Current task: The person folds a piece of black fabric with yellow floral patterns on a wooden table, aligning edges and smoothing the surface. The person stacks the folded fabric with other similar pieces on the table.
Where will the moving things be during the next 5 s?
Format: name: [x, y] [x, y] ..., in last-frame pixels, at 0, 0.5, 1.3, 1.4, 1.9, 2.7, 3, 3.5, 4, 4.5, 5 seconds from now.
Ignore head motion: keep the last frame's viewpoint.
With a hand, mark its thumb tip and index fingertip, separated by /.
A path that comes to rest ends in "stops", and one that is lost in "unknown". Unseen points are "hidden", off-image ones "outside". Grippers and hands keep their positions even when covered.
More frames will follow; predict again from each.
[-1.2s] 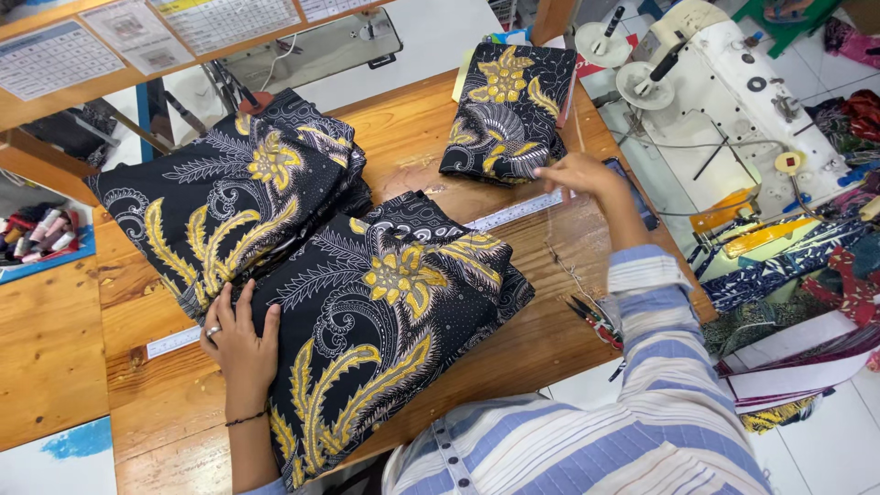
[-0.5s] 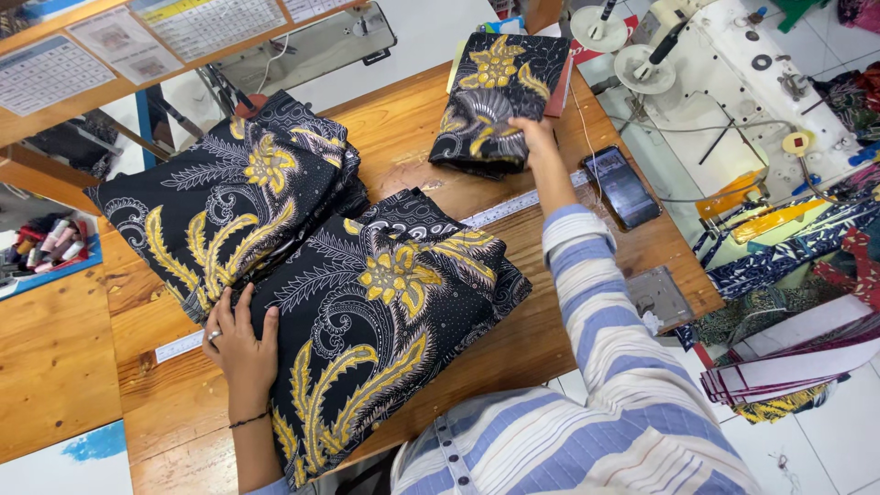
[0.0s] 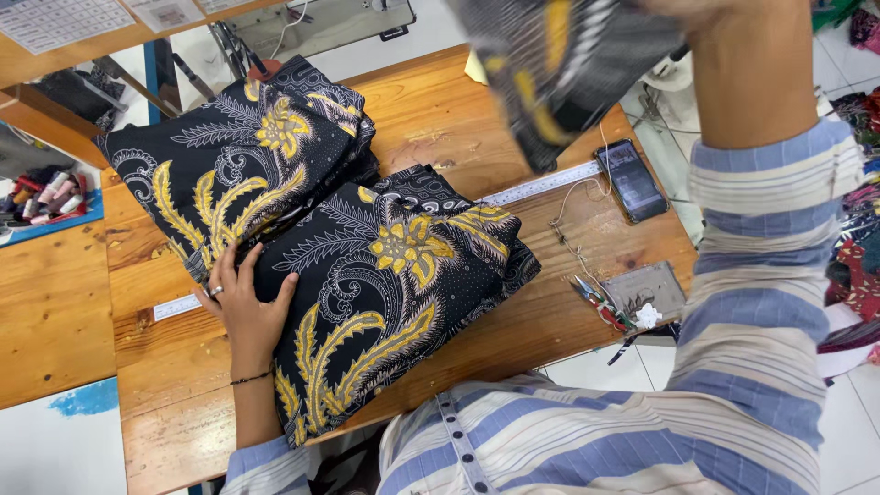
black fabric piece with yellow floral pattern: [564, 66] [366, 260] [352, 282] [352, 284] [347, 292] [292, 307] [156, 186] [205, 156] [140, 275] stops
stack of black and yellow floral fabric: [389, 292] [389, 292] [389, 292] [389, 292] [389, 292] [389, 292] [389, 292] [389, 292] [389, 292] [389, 277] [329, 288]
left hand: [298, 275]/[259, 248] [208, 316]/[182, 292] [463, 293]/[461, 269] [461, 299]/[459, 279] [474, 341]/[457, 278] [306, 344]/[237, 297] [153, 242]/[52, 183] [196, 229]/[163, 201] [261, 340]/[254, 327] [300, 370]/[287, 350] [305, 381]/[287, 368]
right hand: [506, 9]/outside [503, 130]/[485, 79] [490, 312]/[472, 308] [477, 316]/[472, 309] [512, 239]/[539, 239] [466, 241]/[413, 209] [406, 79]/[370, 60] [343, 151]/[306, 139] [473, 186]/[467, 161] [539, 208]/[527, 196] [275, 412]/[263, 411]

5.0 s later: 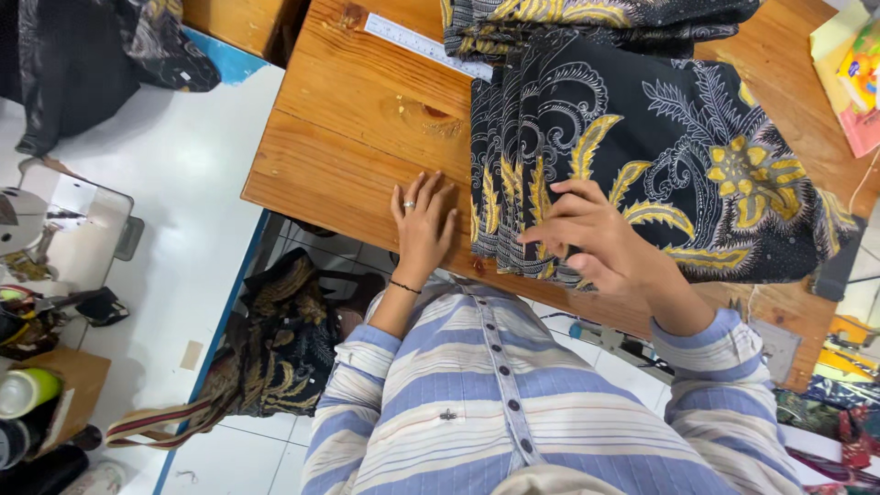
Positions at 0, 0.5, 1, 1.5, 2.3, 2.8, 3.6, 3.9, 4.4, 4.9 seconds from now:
stack of black and yellow floral fabric: [646, 172] [621, 157] [592, 153] [587, 147] [588, 148] [562, 162] [625, 140] [612, 144] stops
left hand: [452, 210]/[449, 185] [461, 206]/[461, 184] [463, 204]/[461, 182] [466, 202]/[463, 179] [491, 237]/[514, 219] [479, 222]/[468, 173] [487, 220]/[480, 170] [489, 218]/[484, 171] stops
right hand: [561, 258]/[521, 238] [528, 266]/[545, 252] [496, 233]/[510, 228] [486, 243]/[527, 221] [487, 190]/[487, 182] [456, 179]/[445, 161] [537, 260]/[561, 246] [514, 258]/[548, 236] [511, 230]/[554, 214] [513, 215]/[562, 191]

